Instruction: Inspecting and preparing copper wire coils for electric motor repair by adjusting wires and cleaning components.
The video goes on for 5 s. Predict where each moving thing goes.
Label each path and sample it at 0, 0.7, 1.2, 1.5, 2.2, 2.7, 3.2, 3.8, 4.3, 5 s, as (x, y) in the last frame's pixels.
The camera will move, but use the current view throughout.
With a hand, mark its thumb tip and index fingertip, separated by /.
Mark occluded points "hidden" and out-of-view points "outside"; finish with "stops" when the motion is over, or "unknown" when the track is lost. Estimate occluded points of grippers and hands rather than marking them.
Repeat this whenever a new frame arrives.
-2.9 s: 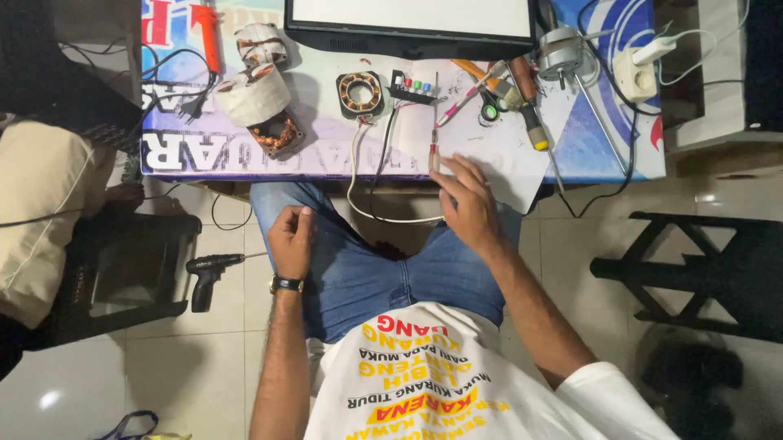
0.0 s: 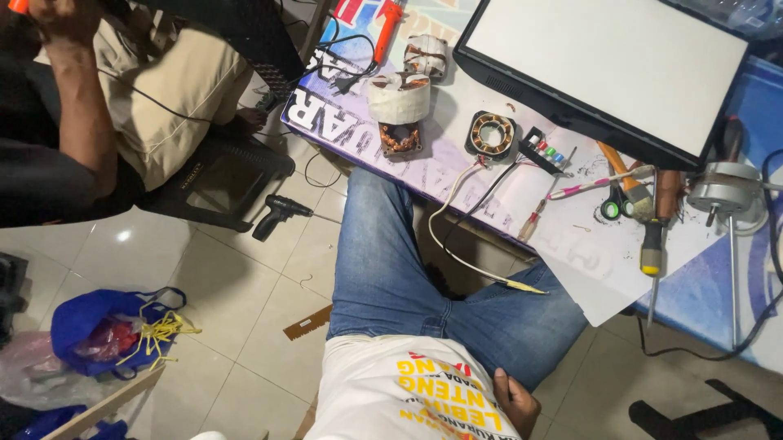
right hand: (497, 375)/(497, 402) (505, 375)/(500, 394) (502, 376)/(500, 393) (502, 377)/(497, 391) (503, 374)/(497, 392) (502, 373)/(495, 396) (505, 371)/(500, 389) (503, 368)/(496, 390) stops

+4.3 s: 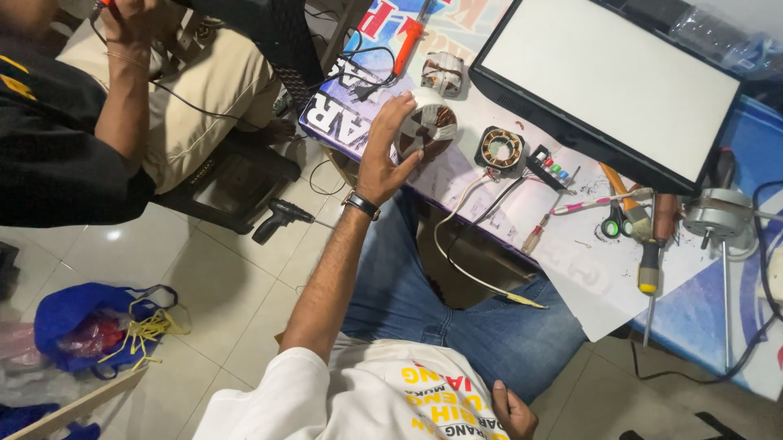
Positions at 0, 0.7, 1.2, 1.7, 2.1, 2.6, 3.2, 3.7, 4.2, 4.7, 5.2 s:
large white-taped toroidal coil: (426, 125) (423, 127) (423, 126) (423, 127) (420, 121) (422, 117) (421, 121) (419, 161) (392, 279) (383, 295) (401, 305)
left hand: (424, 156)/(412, 106) (425, 154)/(409, 107) (421, 148)/(388, 95) (421, 151)/(397, 97) (419, 144)/(396, 95) (418, 141)/(395, 94) (417, 140)/(396, 95) (408, 184)/(404, 131) (408, 240)/(434, 233) (393, 265)/(420, 263) (404, 284)/(437, 267)
right hand: (497, 389)/(490, 407) (494, 388)/(487, 411) (497, 393)/(489, 411) (498, 387)/(491, 411) (495, 384)/(489, 404) (495, 383)/(489, 400) (494, 385)/(487, 406) (487, 376)/(495, 402) (406, 324)/(406, 326) outside/(523, 439) (398, 342)/(432, 293)

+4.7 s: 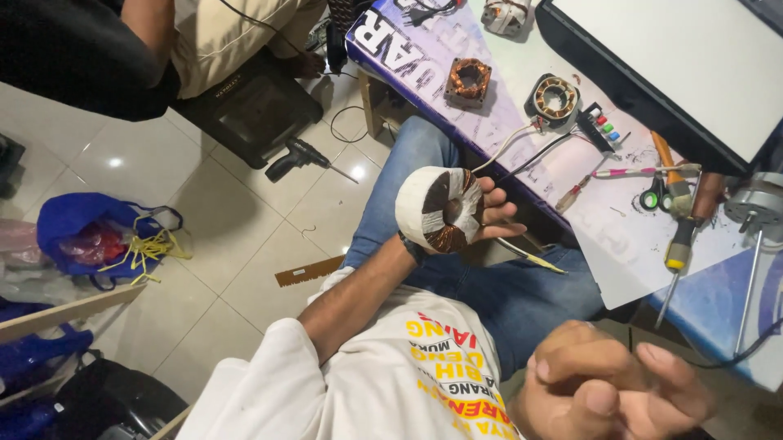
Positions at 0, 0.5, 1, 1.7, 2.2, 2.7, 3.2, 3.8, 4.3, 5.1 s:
large white-taped toroidal coil: (439, 210) (454, 224) (492, 274) (506, 223) (487, 41) (479, 44) stops
square stator with bare copper windings: (469, 82) (469, 82) (469, 82) (420, 134) (428, 119) (435, 114) (443, 134) (470, 205) (486, 201) (488, 194)
left hand: (451, 182)/(486, 181) (455, 206)/(491, 194) (486, 146)/(497, 109) (394, 142)/(438, 151) (405, 130)/(443, 143) (417, 130)/(460, 149) (418, 137)/(459, 157) (473, 177)/(467, 192) (504, 175)/(474, 195) (469, 29)/(459, 22)
right hand: (588, 367)/(628, 332) (450, 258)/(488, 215) (499, 279)/(513, 262) (501, 228)/(524, 208) (455, 78)/(477, 28) (475, 103)/(482, 82) (454, 229)/(458, 229) (455, 216)/(456, 218) (454, 216)/(458, 190) (484, 208)/(465, 196)

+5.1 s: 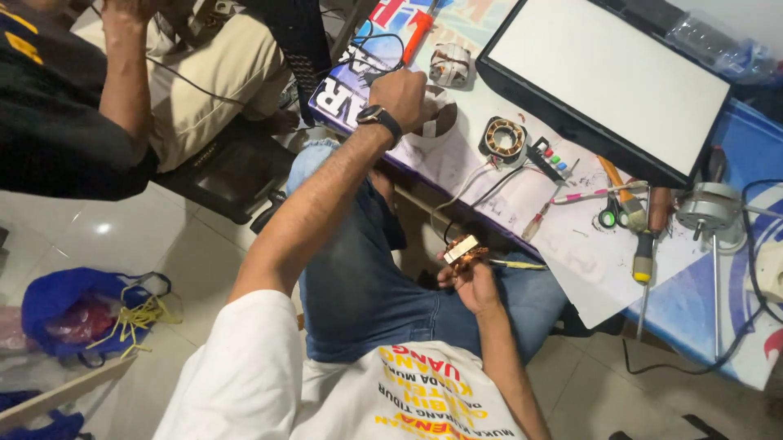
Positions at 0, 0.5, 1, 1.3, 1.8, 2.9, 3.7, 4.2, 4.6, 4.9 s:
square stator with bare copper windings: (464, 253) (459, 205) (461, 169) (458, 166) (455, 160) (450, 167) (445, 157) (446, 161) (453, 161) (453, 162)
left hand: (426, 104)/(417, 99) (407, 81)/(404, 82) (420, 108)/(413, 104) (417, 93)/(410, 93) (424, 103)/(413, 98) (438, 61)/(438, 73) (414, 72)/(395, 90) (417, 107)/(409, 108) (421, 82)/(415, 87) (443, 72)/(439, 78)
right hand: (466, 258)/(448, 248) (466, 206)/(456, 202) (466, 159)/(466, 181) (462, 160)/(464, 180) (460, 162)/(460, 174) (445, 170)/(452, 176) (440, 167)/(439, 173) (438, 160)/(440, 173) (445, 167)/(446, 175) (446, 168)/(446, 175)

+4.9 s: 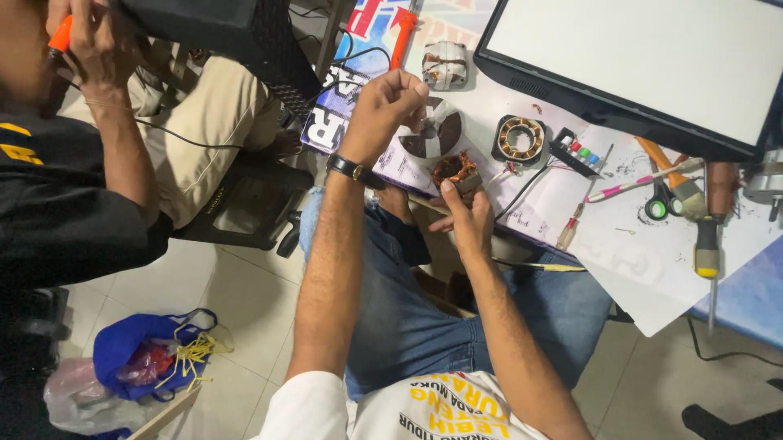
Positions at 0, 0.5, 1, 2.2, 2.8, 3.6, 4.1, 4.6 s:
square stator with bare copper windings: (458, 176) (459, 176) (459, 175) (470, 171) (436, 125) (426, 132) stops
left hand: (423, 90)/(421, 97) (409, 95)/(416, 98) (421, 141)/(419, 138) (467, 185)/(458, 174) (431, 155)/(426, 142) (411, 103)/(405, 93) (426, 121)/(408, 98) (420, 167)/(405, 100)
right hand: (449, 187)/(453, 187) (451, 186)/(455, 182) (450, 184)/(455, 183) (448, 194)/(456, 184) (428, 299)/(434, 303) (421, 308)/(420, 313) (407, 306)/(398, 306) (399, 298)/(398, 294)

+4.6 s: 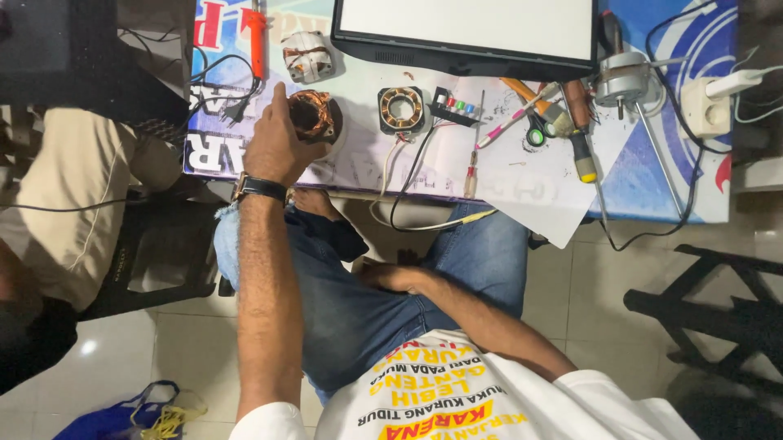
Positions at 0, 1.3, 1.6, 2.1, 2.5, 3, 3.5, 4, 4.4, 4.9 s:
right hand: (355, 285)/(356, 281) (362, 280)/(359, 267) stops

